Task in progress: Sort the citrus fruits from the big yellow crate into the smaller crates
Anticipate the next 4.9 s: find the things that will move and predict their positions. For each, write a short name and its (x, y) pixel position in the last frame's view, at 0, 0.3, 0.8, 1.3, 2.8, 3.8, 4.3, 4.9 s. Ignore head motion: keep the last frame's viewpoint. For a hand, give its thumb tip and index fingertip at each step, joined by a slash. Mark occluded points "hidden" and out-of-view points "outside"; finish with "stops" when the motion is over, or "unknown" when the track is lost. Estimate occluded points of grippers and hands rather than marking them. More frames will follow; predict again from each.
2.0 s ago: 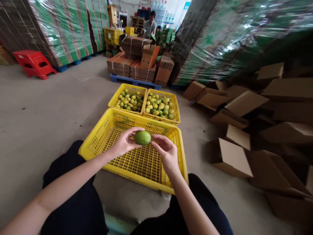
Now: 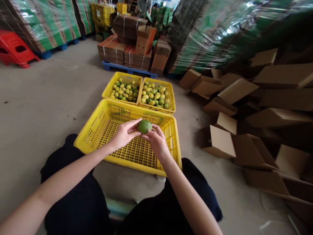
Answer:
smooth green citrus fruit: (144, 127) (144, 127) (141, 130) (143, 132) (146, 135) (145, 135) (131, 134) (135, 133)
left hand: (142, 133)/(143, 120) (142, 132)/(141, 122) (144, 140)/(142, 125) (140, 141)/(143, 124) (138, 136)/(146, 126) (144, 142)/(145, 129) (130, 129)/(130, 132) (127, 132)/(125, 131)
right hand: (148, 131)/(150, 127) (148, 129)/(147, 126) (145, 129)/(145, 134) (150, 130)/(140, 135) (151, 131)/(144, 125) (150, 127)/(143, 130) (132, 145)/(134, 127) (141, 131)/(136, 134)

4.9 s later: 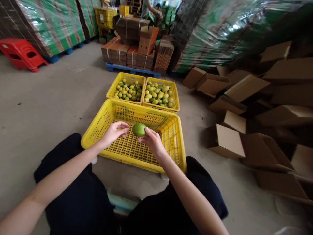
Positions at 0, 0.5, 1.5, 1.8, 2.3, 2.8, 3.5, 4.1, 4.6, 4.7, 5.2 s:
smooth green citrus fruit: (139, 130) (143, 131) (136, 125) (139, 125) (139, 125) (143, 126) (140, 127) (139, 128) (146, 125) (144, 126) (147, 127)
left hand: (132, 129)/(130, 128) (138, 124)/(138, 125) (133, 123)/(138, 122) (136, 121)/(141, 124) (141, 128)/(141, 120) (144, 135)/(145, 120) (143, 131)/(142, 123) (143, 137)/(143, 123) (138, 122)/(141, 122) (141, 127)/(143, 122) (140, 130)/(141, 120)
right hand: (145, 128)/(140, 131) (148, 126)/(143, 133) (159, 121)/(162, 139) (155, 124)/(155, 136) (152, 124)/(144, 133) (145, 132)/(143, 123) (144, 135)/(141, 130) (146, 129)/(142, 132) (144, 132)/(149, 124) (143, 134)/(150, 124) (151, 128)/(150, 122)

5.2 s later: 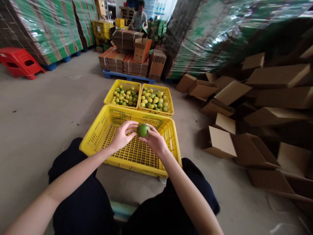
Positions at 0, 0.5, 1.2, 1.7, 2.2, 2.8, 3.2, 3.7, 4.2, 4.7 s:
smooth green citrus fruit: (143, 131) (144, 130) (140, 128) (142, 132) (143, 132) (140, 136) (148, 132) (132, 147) (144, 137) (149, 134)
left hand: (137, 133)/(137, 124) (143, 131)/(142, 130) (142, 135)/(139, 123) (144, 137)/(140, 126) (145, 139)/(143, 126) (140, 125)/(140, 136) (140, 128)/(140, 131) (128, 136)/(133, 122) (131, 132)/(132, 119) (144, 145)/(154, 139)
right hand: (147, 131)/(146, 126) (142, 136)/(146, 125) (146, 129)/(143, 129) (147, 128)/(139, 134) (147, 132)/(140, 128) (132, 145)/(136, 132) (140, 136)/(143, 130) (124, 154)/(128, 143) (135, 140)/(139, 136) (145, 143)/(146, 129)

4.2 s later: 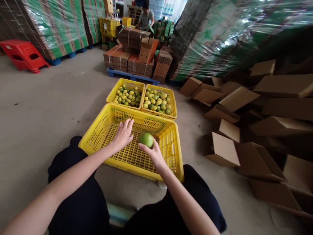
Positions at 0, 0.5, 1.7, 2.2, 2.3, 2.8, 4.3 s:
smooth green citrus fruit: (146, 140) (151, 138) (146, 142) (140, 141) (139, 141) (137, 135) (162, 177)
left hand: (132, 134)/(134, 120) (145, 149)/(157, 143) (141, 143)/(156, 145) (140, 152)/(147, 133) (139, 150)/(145, 133) (140, 144)/(138, 129) (130, 191)/(136, 180)
right hand: (137, 144)/(141, 139) (147, 147)/(149, 132) (147, 146)/(145, 138) (147, 144)/(140, 138) (144, 148)/(138, 139) (147, 132)/(139, 139) (154, 186)/(159, 163)

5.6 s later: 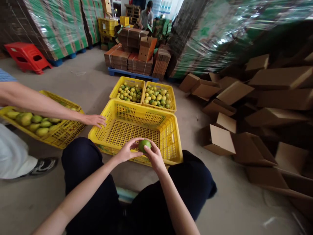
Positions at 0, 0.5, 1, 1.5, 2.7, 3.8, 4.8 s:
smooth green citrus fruit: (145, 146) (144, 159) (147, 166) (144, 152) (168, 155) (135, 90) hidden
yellow crate full of large citrus fruits: (45, 120) (45, 120) (45, 120) (45, 120) (129, 125) (127, 125) (134, 134)
left hand: (144, 153)/(144, 140) (139, 162)/(144, 153) (144, 176)/(149, 159) (145, 154)/(142, 152) (160, 147)/(152, 137) (102, 119)/(101, 121) (108, 130)/(100, 129)
right hand: (144, 146)/(144, 140) (143, 157)/(142, 151) (150, 168)/(148, 155) (141, 160)/(144, 148) (172, 151)/(166, 152) (143, 96)/(143, 100) (161, 144)/(161, 145)

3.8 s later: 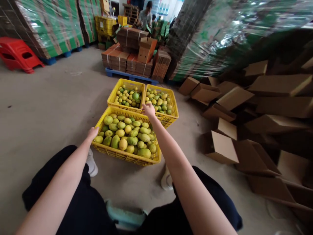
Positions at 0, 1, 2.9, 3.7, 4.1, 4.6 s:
yellow crate full of large citrus fruits: (127, 136) (134, 147) (138, 149) stops
large yellow citrus fruit: hidden hidden (139, 135) (135, 138) (132, 138) (131, 138)
mottled green citrus fruit: hidden hidden (169, 145) (157, 136) (146, 139) (149, 141)
left hand: (98, 128)/(97, 130) (105, 141)/(96, 139) (137, 123)/(148, 131) (134, 124)/(142, 129) (127, 127)/(133, 129) (127, 129)/(137, 129)
right hand: (145, 103)/(144, 107) (164, 155)/(164, 155) (168, 147)/(166, 138) (158, 136)/(161, 133) (139, 147)/(142, 131) (148, 136)/(147, 133)

